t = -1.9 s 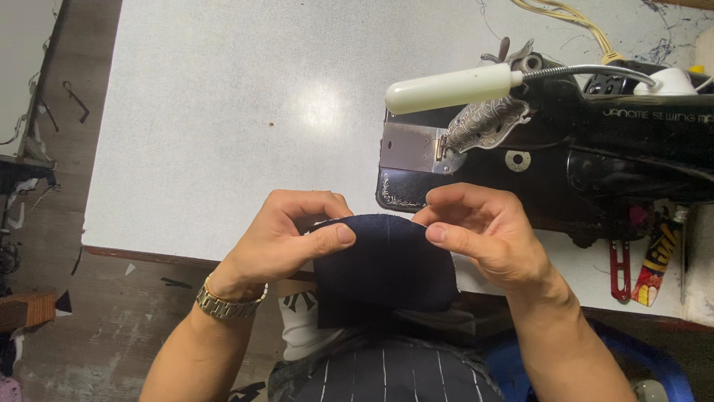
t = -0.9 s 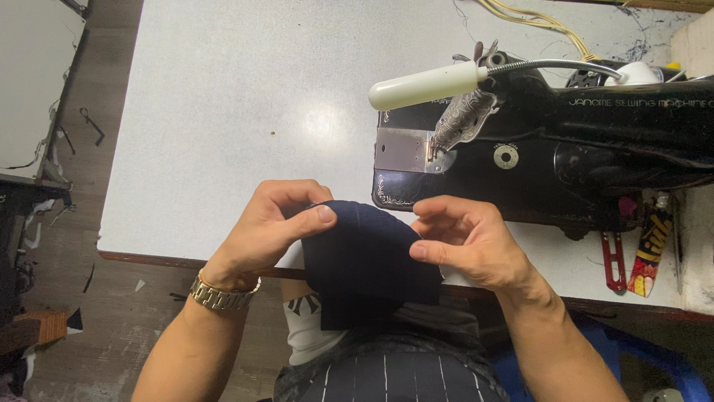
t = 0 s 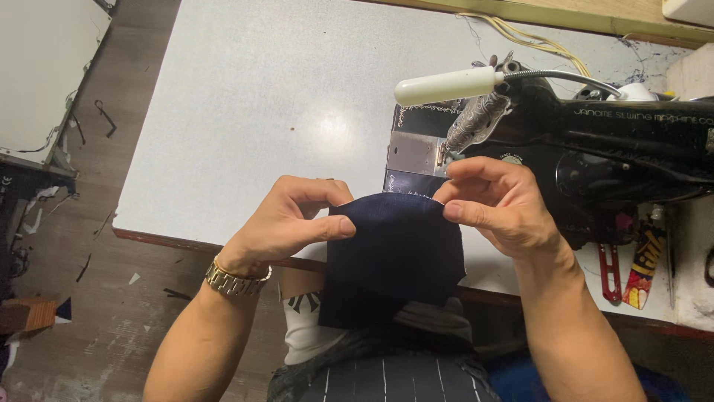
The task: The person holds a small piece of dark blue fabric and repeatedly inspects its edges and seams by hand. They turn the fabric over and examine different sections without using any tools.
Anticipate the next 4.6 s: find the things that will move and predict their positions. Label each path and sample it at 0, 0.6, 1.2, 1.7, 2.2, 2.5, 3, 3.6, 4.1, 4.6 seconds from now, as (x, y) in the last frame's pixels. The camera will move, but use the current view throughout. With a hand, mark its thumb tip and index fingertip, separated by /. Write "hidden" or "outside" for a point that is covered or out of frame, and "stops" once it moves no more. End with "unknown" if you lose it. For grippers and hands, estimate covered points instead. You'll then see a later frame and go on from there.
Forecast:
dark blue fabric piece: (392, 255) (387, 255) (378, 263) (372, 264) (371, 266) (362, 264) (355, 262) (351, 258) (350, 256) (343, 257)
left hand: (356, 227)/(359, 223) (347, 218)/(357, 210) (364, 221)/(366, 221) (342, 216)/(344, 216) (364, 221)/(366, 221) (334, 216)/(339, 218) (338, 222)/(340, 220) (335, 209)/(339, 214) (349, 215)/(350, 219) (340, 210)/(343, 213)
right hand: (449, 212)/(449, 175) (434, 214)/(431, 179) (385, 220)/(377, 192) (394, 215)/(390, 187) (386, 225)/(383, 194) (403, 235)/(400, 202) (387, 236)/(382, 202) (390, 236)/(387, 200) (389, 223)/(388, 197) (399, 240)/(400, 215)

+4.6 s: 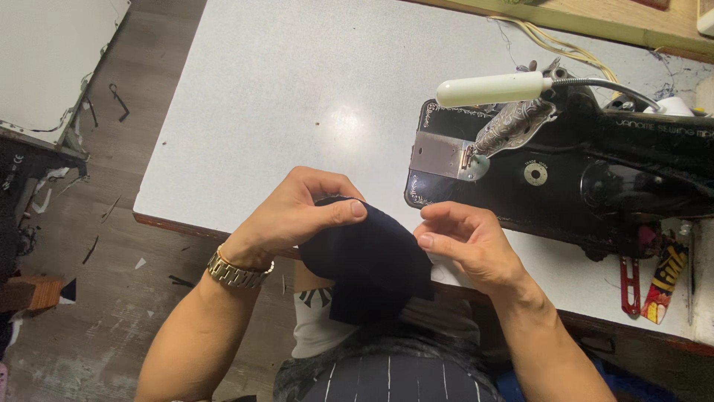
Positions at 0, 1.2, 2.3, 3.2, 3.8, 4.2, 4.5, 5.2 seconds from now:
dark blue fabric piece: (365, 256) (397, 251) (405, 345) (403, 345) stops
left hand: (369, 209)/(370, 212) (356, 206)/(360, 206) (371, 341)/(370, 340) (341, 327)/(363, 331) (353, 346)/(362, 329) (358, 335)/(366, 328) (348, 289)/(376, 319) (358, 299)/(378, 305)
right hand: (420, 242)/(421, 217) (444, 217)/(442, 184) (439, 326)/(437, 306) (448, 322)/(446, 301) (438, 328)/(433, 295) (436, 324)/(430, 291) (430, 313)/(426, 285) (429, 311)/(427, 287)

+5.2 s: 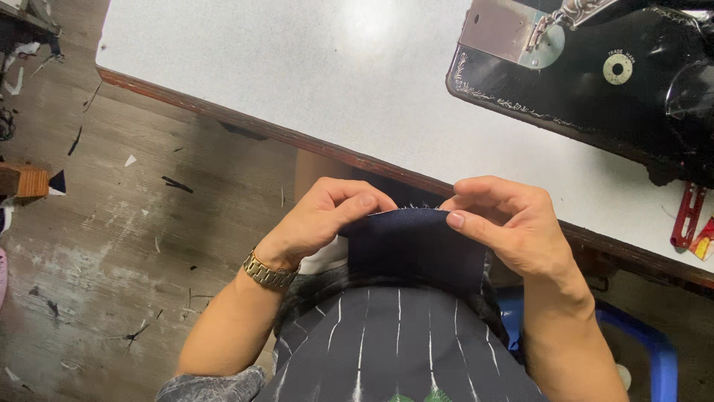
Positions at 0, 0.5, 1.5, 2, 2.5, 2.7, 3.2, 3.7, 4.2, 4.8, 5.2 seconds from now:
dark blue fabric piece: (415, 247) (415, 256) (420, 249) (421, 246) (422, 245) (422, 247) (418, 256) (421, 229) (427, 220) (422, 221) (417, 246)
left hand: (375, 195)/(396, 207) (422, 227)/(418, 227) (396, 206)/(401, 224) (384, 210)/(384, 226) (377, 214)/(387, 218) (380, 236)/(389, 218) (375, 245)/(380, 237) (361, 188)/(372, 213) (360, 227)/(367, 220) (372, 207)/(375, 202) (402, 224)/(390, 206)
right hand: (451, 221)/(452, 194) (430, 231)/(437, 209) (454, 222)/(464, 198) (458, 217)/(470, 193) (467, 220)/(478, 195) (472, 223)/(481, 200) (458, 235)/(464, 209) (469, 218)/(474, 184) (478, 190)/(477, 164) (472, 189)/(474, 162) (411, 226)/(405, 188)

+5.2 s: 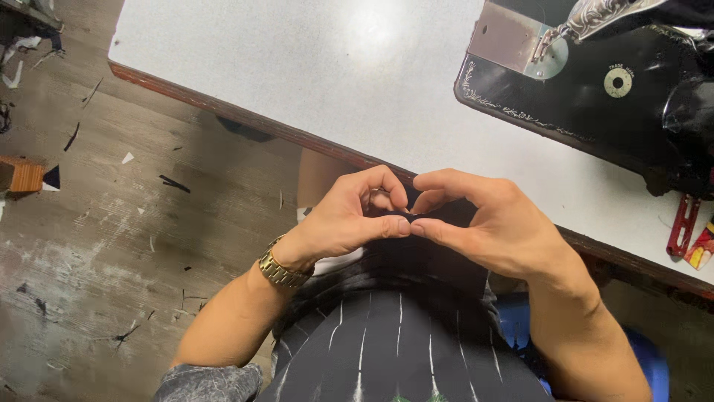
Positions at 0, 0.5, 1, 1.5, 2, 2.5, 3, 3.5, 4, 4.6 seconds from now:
dark blue fabric piece: (424, 249) (422, 247) (421, 242) (420, 233) (416, 215) (418, 203) (423, 205) (420, 194) (422, 184) (417, 176)
left hand: (410, 226)/(398, 209) (403, 225)/(397, 206) (394, 221)/(401, 206) (375, 209)/(374, 209) (367, 207)/(367, 208) (385, 185)/(387, 182) (406, 175)/(406, 176) (403, 166)/(405, 158) (407, 136)/(402, 134) (426, 119)/(421, 118)
right hand: (418, 229)/(413, 192) (421, 215)/(419, 185) (438, 213)/(433, 177) (451, 213)/(449, 175) (470, 217)/(470, 176) (467, 181)/(469, 152) (431, 170)/(439, 128) (463, 168)/(465, 125) (490, 140)/(483, 117) (457, 170)/(460, 125)

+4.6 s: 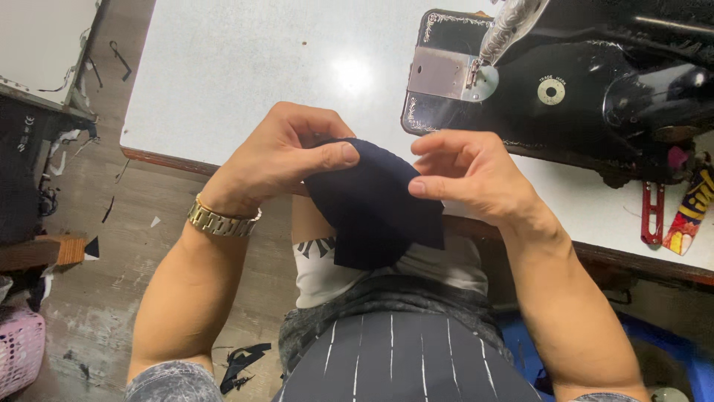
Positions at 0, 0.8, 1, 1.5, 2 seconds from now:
dark blue fabric piece: (373, 201) (368, 196) (367, 199) (382, 199) (387, 203)
left hand: (360, 153)/(360, 152) (349, 154)/(351, 149) (350, 152)/(351, 149) (362, 153)/(362, 155) (387, 156)/(389, 158)
right hand: (412, 190)/(410, 150) (424, 176)/(422, 147) (421, 179)/(421, 148) (450, 153)/(444, 130) (430, 159)/(430, 123)

